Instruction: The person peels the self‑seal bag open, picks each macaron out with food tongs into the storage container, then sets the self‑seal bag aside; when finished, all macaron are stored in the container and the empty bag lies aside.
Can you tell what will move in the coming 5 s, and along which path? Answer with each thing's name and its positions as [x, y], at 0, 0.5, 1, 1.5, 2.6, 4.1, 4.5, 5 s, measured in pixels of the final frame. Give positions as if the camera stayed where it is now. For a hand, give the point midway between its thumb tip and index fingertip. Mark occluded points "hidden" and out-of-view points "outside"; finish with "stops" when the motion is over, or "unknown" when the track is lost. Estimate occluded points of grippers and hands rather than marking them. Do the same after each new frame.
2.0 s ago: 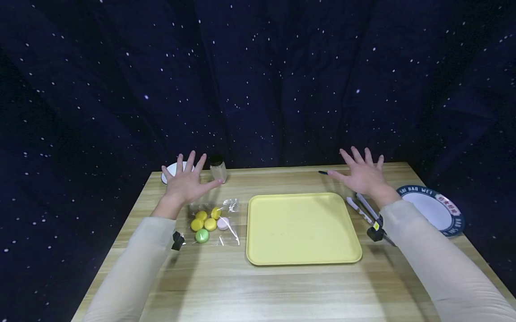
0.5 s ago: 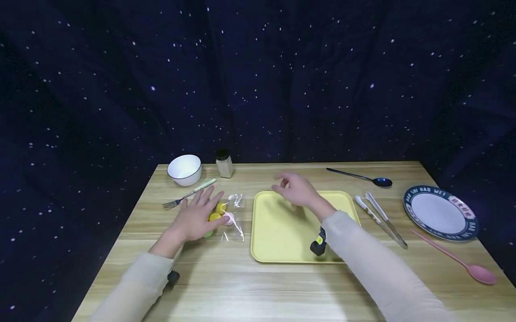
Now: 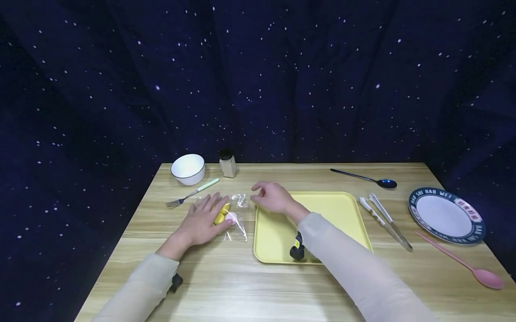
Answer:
right hand: [247, 192] [239, 195] [240, 194] [240, 194] [242, 193] [237, 199] [242, 200] [240, 203]

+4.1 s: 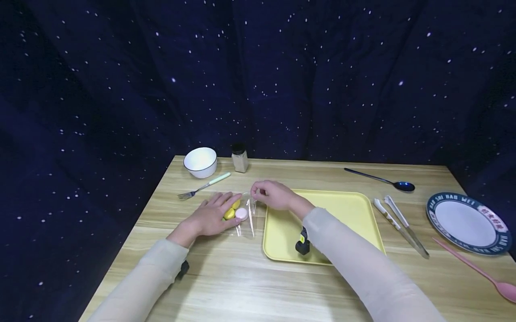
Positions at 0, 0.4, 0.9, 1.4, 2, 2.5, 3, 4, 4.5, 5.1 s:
right hand: [248, 195] [253, 196] [251, 199] [248, 196] [243, 205] [250, 199] [246, 212] [243, 218] [249, 221] [257, 217]

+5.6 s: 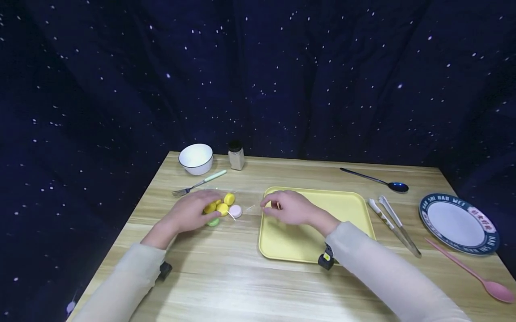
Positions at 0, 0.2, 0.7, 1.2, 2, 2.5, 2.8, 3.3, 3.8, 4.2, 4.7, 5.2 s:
right hand: [258, 209] [255, 207] [248, 209] [244, 212] [244, 212] [243, 211] [244, 211] [245, 211] [274, 201] [356, 201] [385, 227] [388, 225]

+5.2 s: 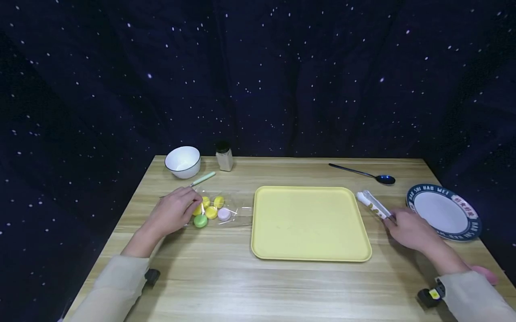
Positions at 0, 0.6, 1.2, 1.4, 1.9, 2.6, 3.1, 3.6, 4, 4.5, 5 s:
white-tipped metal food tongs: [381, 210] [368, 196] [295, 203] [277, 206] [253, 205] [248, 207] [296, 195] [340, 198] [345, 200] [355, 200] [326, 194]
pink macaron: [224, 214] [224, 214] [224, 214] [224, 214] [224, 214] [226, 213] [275, 198] [316, 197] [320, 199] stops
right hand: [377, 218] [362, 198] [294, 202] [277, 205] [256, 206] [251, 207] [298, 197] [338, 198] [344, 199] [353, 201] [324, 197]

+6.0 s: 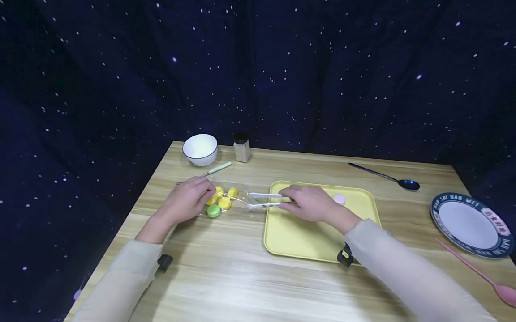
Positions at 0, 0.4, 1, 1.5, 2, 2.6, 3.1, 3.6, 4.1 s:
white-tipped metal food tongs: [277, 200] [294, 196] [270, 195] [255, 188] [251, 187] [266, 192] [268, 195] [266, 194] [272, 193]
right hand: [275, 200] [291, 196] [268, 195] [253, 190] [250, 188] [262, 193] [264, 194] [264, 195] [268, 196]

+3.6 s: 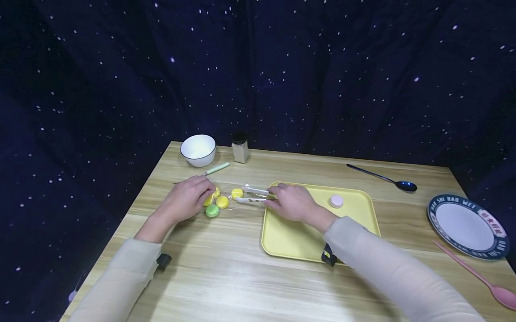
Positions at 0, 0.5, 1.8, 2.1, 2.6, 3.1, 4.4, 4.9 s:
white-tipped metal food tongs: [264, 196] [270, 194] [316, 194] [341, 200] [342, 205] [351, 211] [276, 198] [258, 200]
yellow macaron: [237, 193] [237, 193] [288, 189] [314, 194] [315, 199] stops
right hand: [262, 196] [267, 197] [312, 196] [337, 202] [337, 206] [347, 212] [273, 200] [257, 199]

